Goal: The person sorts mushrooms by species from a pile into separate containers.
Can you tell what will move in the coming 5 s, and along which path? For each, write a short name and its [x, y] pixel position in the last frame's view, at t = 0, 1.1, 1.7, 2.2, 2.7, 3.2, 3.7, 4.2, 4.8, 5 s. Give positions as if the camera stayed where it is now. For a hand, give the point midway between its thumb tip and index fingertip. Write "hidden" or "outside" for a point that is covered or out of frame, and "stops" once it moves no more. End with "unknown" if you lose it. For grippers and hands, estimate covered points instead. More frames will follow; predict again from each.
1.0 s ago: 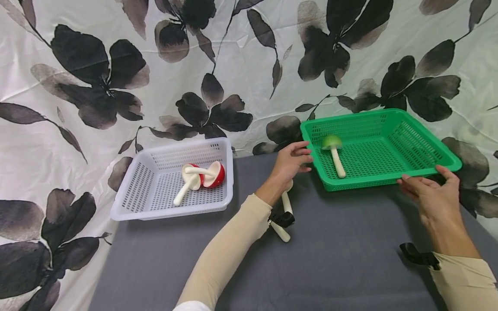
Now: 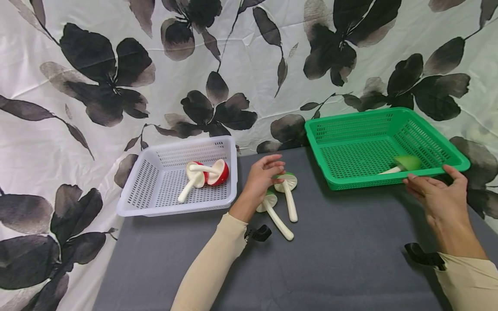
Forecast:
green-capped mushroom with curved white stem: [273, 213] [273, 213] [273, 213] [273, 213] [273, 213] [280, 211] [275, 208] [274, 204] [275, 198] [276, 196]
left hand: [289, 161] [277, 183] [274, 202] [271, 214] [277, 214] [285, 211] [281, 209] [281, 205] [279, 197] [282, 194]

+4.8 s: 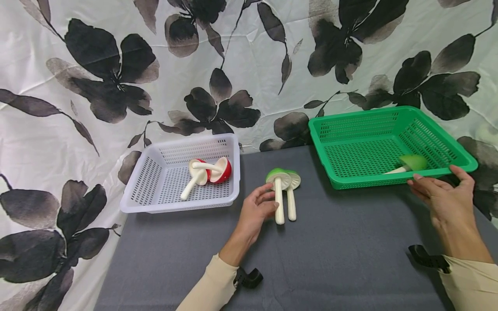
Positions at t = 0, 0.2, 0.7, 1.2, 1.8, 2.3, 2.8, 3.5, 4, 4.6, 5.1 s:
green-capped mushroom with curved white stem: [279, 193] [279, 191] [286, 180] [292, 172] [303, 162] [311, 156] [321, 151] [326, 143] [332, 138] [372, 156] [372, 156]
left hand: [282, 195] [284, 193] [291, 183] [297, 174] [309, 165] [317, 158] [326, 153] [332, 144] [338, 141] [309, 153] [291, 162]

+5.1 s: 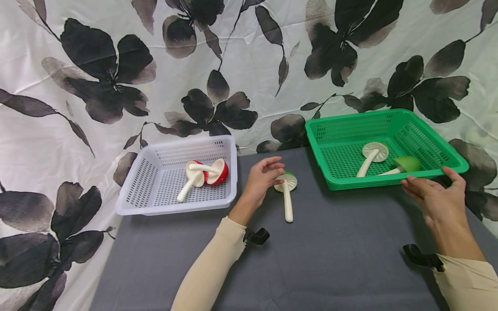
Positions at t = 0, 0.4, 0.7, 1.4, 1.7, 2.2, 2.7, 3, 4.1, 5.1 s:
green-capped mushroom with white stem: [286, 194] [286, 194] [286, 194] [286, 194] [286, 194] [286, 194] [286, 194] [289, 193] [287, 191] [291, 179]
left hand: [288, 164] [281, 173] [277, 177] [280, 187] [284, 190] [289, 192] [291, 193] [293, 192] [292, 191] [296, 178]

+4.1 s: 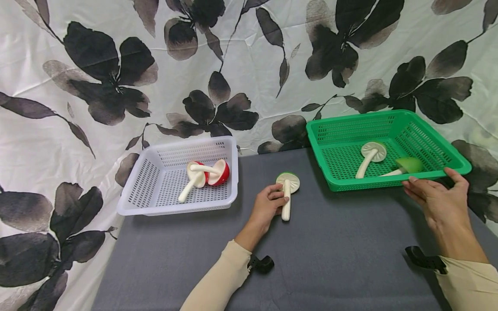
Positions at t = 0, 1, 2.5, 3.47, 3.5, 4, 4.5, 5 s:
green-capped mushroom with white stem: [287, 193] [291, 180] [302, 165] [309, 159] [308, 159] [311, 156] [317, 153] [323, 149]
left hand: [293, 192] [297, 179] [309, 164] [315, 159] [316, 159] [318, 156] [323, 152] [330, 149]

